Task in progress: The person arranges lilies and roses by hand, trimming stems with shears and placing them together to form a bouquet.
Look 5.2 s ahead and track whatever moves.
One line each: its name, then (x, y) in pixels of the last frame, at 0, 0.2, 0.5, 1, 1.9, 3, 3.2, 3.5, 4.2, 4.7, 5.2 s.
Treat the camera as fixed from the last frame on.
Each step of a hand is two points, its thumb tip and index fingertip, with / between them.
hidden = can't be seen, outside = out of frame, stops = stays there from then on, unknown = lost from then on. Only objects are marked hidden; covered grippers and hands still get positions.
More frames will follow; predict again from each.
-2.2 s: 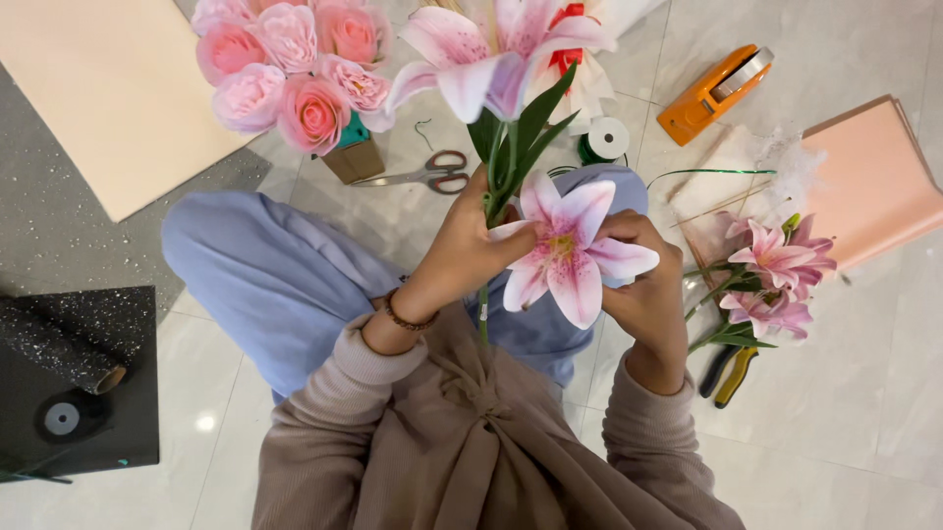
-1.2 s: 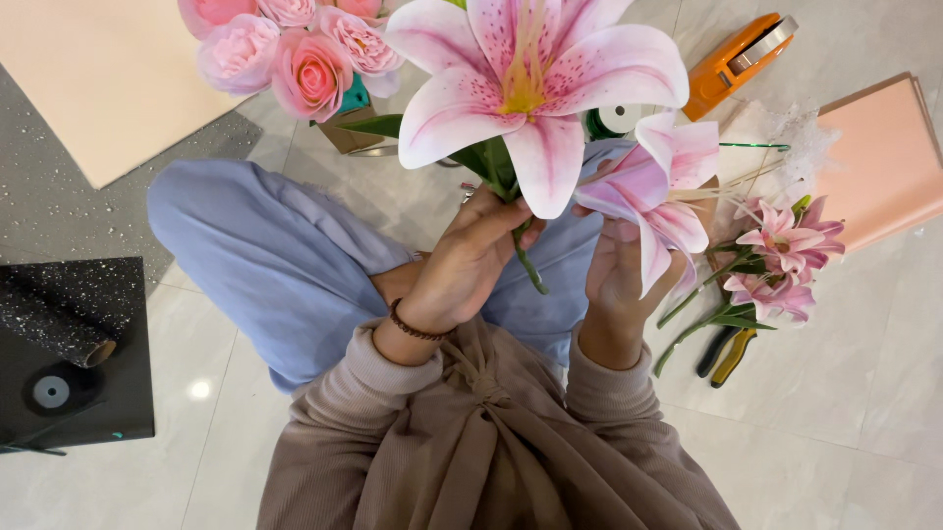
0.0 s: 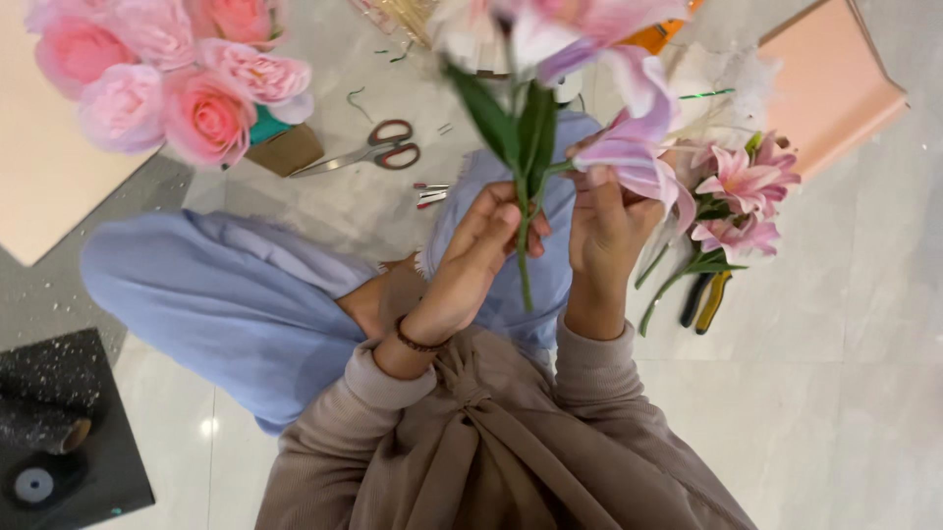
pink lily stem with leaves and bud: (523, 132) (628, 131) (669, 118) (548, 34) (498, 57) (496, 73) (500, 74) (496, 95) (454, 97) (128, 221) (214, 197)
single pink lily blossom: (634, 155) (697, 188) (653, 127) (603, 46) (505, 1) (446, 146) stops
yellow and black cutting pliers: (704, 296) (704, 296) (727, 292) (732, 311) (542, 181) (530, 171) (505, 166) (490, 175) (463, 224) (459, 181) (450, 236)
left hand: (508, 213)/(535, 210) (582, 231)/(596, 216) (606, 203)/(611, 182) (520, 140)/(514, 122) (446, 144)/(442, 125) (443, 148)/(438, 131) (446, 145)/(439, 128) (439, 148)/(431, 136) (399, 171)/(400, 159) (191, 276)/(181, 273) (410, 205)/(412, 205)
right hand: (593, 180)/(637, 148) (668, 202)/(685, 182) (739, 265)/(751, 271) (733, 300)/(728, 310) (562, 270)/(522, 206) (544, 259)/(494, 191) (527, 255)/(482, 201) (522, 256)/(469, 209) (456, 252)/(468, 274) (466, 223)/(487, 209) (477, 272)/(484, 244)

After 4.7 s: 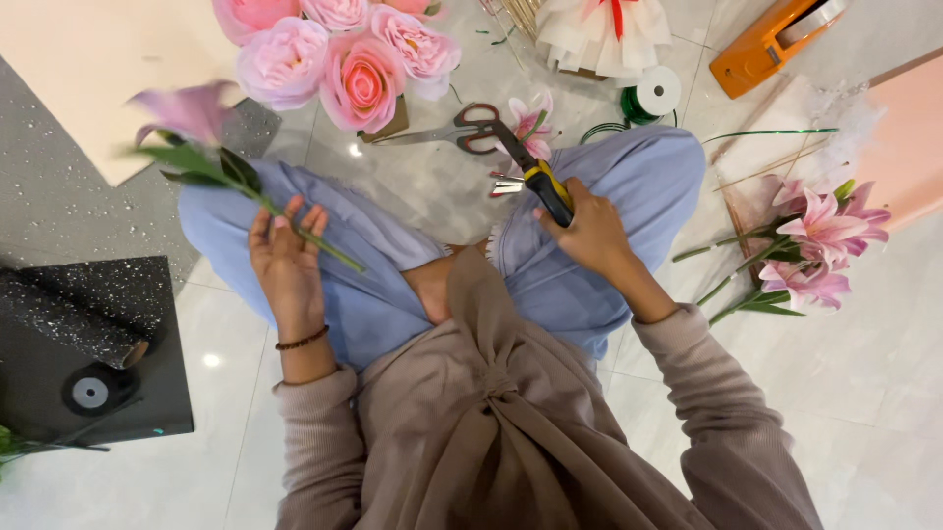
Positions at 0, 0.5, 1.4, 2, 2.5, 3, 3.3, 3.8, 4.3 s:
pink lily stem with leaves and bud: (228, 169) (322, 162) stops
single pink lily blossom: (529, 127) (529, 127) (529, 127) (522, 130) (582, 232) (567, 236) (569, 240) (569, 264) (599, 257)
yellow and black cutting pliers: (539, 180) (522, 234) (624, 337) stops
left hand: (272, 230)/(261, 226) (498, 199)/(498, 199) (443, 161)/(451, 153) (432, 198)/(429, 182) (474, 215)/(478, 199) (480, 222)/(484, 206) (486, 227)/(495, 210) (505, 247)/(505, 249) (492, 260)/(510, 266)
right hand: (539, 223)/(560, 212) (542, 274)/(553, 247) (658, 222)/(681, 200) (522, 137)/(510, 110) (553, 238)/(541, 218) (561, 222)/(534, 220) (536, 252)/(534, 218) (536, 262)/(527, 248) (576, 281)/(570, 239)

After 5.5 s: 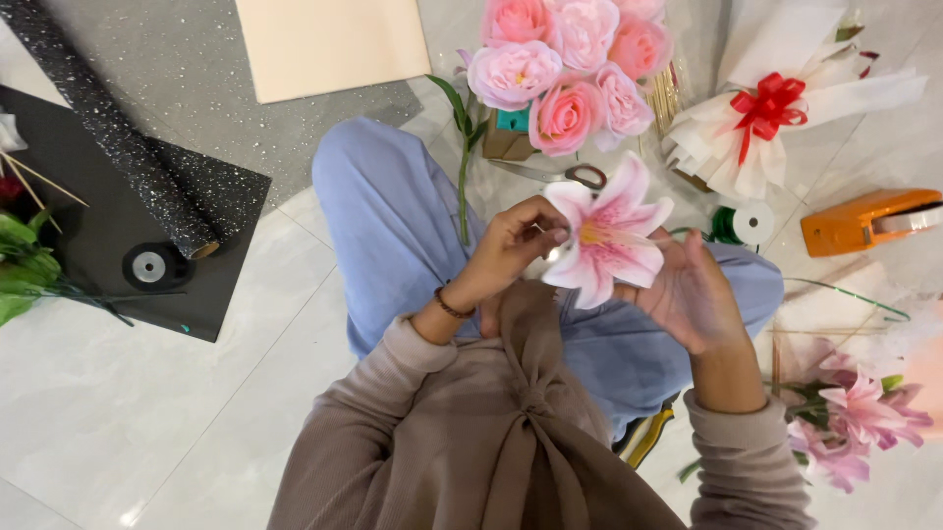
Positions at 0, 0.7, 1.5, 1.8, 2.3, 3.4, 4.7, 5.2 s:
single pink lily blossom: (601, 233) outside (424, 1) (422, 6) (425, 12) (486, 205) (459, 205) (476, 214)
left hand: (565, 241)/(570, 225) (407, 38)/(402, 37) (454, 59)/(443, 62) (449, 66)/(439, 62) (443, 67)/(448, 72) (471, 283)/(441, 268) (506, 235)/(516, 232) (527, 230)/(523, 222)
right hand: (695, 240)/(625, 229) (765, 293)/(743, 264) (772, 293)/(755, 260) (772, 294)/(757, 262) (772, 295)/(756, 263) (501, 240)/(517, 235) (518, 263)/(526, 247) (519, 258)/(527, 253)

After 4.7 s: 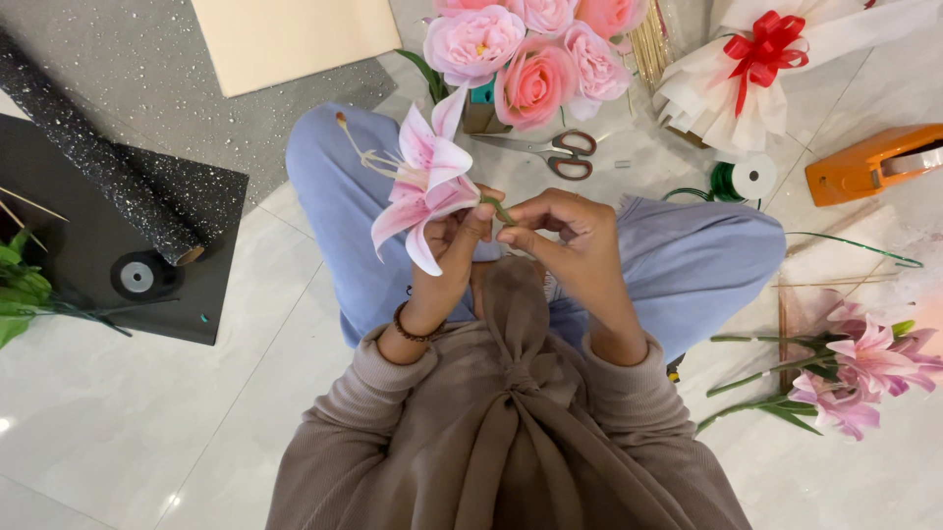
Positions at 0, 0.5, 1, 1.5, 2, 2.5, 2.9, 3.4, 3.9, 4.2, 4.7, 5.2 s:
single pink lily blossom: (432, 184) (456, 205) (554, 239) (562, 242) (566, 227) (537, 244) (487, 247) (463, 292) (501, 256) (508, 241) (432, 226) (325, 5)
left hand: (485, 212)/(497, 207) (508, 204)/(503, 196) (535, 238)/(529, 240) (533, 250)/(525, 259) (538, 262)/(527, 278) (561, 257)/(542, 271) (553, 246)/(532, 264) (553, 253)/(531, 264) (552, 268)/(539, 266) (537, 251)/(528, 264) (480, 225)/(471, 209) (396, 55)/(392, 41)
right hand: (500, 241)/(507, 222) (502, 235)/(510, 229) (523, 254)/(513, 245) (524, 271)/(519, 267) (532, 275)/(518, 286) (542, 284)/(529, 300) (537, 276)/(525, 284) (540, 274)/(530, 285) (549, 265)/(532, 262) (544, 260)/(527, 259) (511, 231)/(497, 244) (570, 205)/(551, 209)

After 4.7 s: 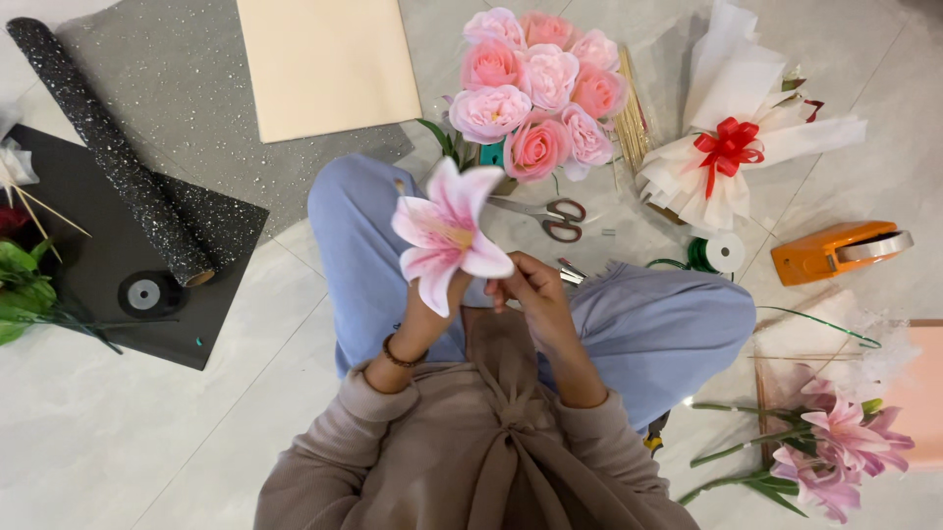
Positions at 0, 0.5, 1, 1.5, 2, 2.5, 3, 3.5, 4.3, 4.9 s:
pink lily stem with leaves and bud: (448, 147) (448, 147) (448, 147) (448, 147) (448, 147) (448, 147) (448, 147) (448, 147) (362, 185) (488, 203)
single pink lily blossom: (449, 236) (403, 83) (417, 46) (398, 53) (411, 68) (411, 79) (384, 96) (601, 243) stops
left hand: (479, 267)/(472, 253) (421, 120)/(418, 109) (431, 98)/(425, 83) (421, 105)/(419, 98) (431, 108)/(427, 104) (425, 116)/(413, 102) (432, 141)/(420, 124) (488, 239)/(485, 216) (387, 268)/(377, 261) (453, 266)/(468, 269)
right hand: (507, 273)/(493, 284) (560, 258)/(543, 261) (539, 268)/(526, 272) (536, 264)/(524, 269) (531, 265)/(519, 269) (529, 264)/(518, 269) (532, 265)/(522, 267) (528, 281)/(520, 282) (408, 240)/(401, 218) (490, 251)/(488, 247)

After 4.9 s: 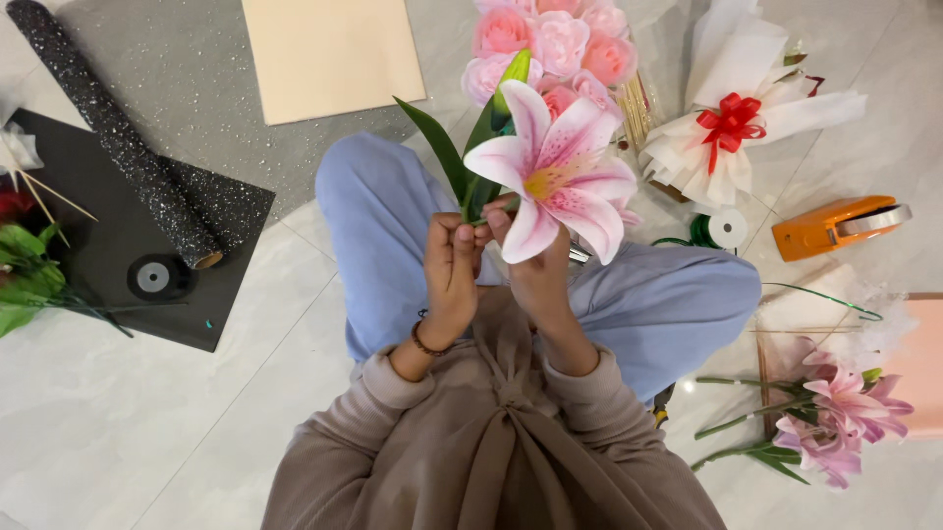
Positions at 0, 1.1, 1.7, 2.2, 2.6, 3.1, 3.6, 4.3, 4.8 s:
pink lily stem with leaves and bud: (494, 177) (608, 181) (636, 186) (650, 227) (688, 214) (623, 140) (573, 90) (636, 148) (655, 211)
yellow and black cutting pliers: hidden hidden hidden hidden hidden hidden (695, 416) (630, 264) (633, 265)
left hand: (460, 237)/(475, 241) (567, 203)/(604, 213) (594, 230)/(606, 213) (607, 266)/(606, 245) (630, 263)/(631, 245) (576, 207)/(586, 179) (532, 171)/(536, 145) (572, 185)/(570, 167) (597, 210)/(592, 187)
right hand: (497, 220)/(495, 217) (618, 210)/(607, 209) (649, 214)/(635, 217) (621, 222)/(611, 233) (680, 244)/(660, 243) unknown

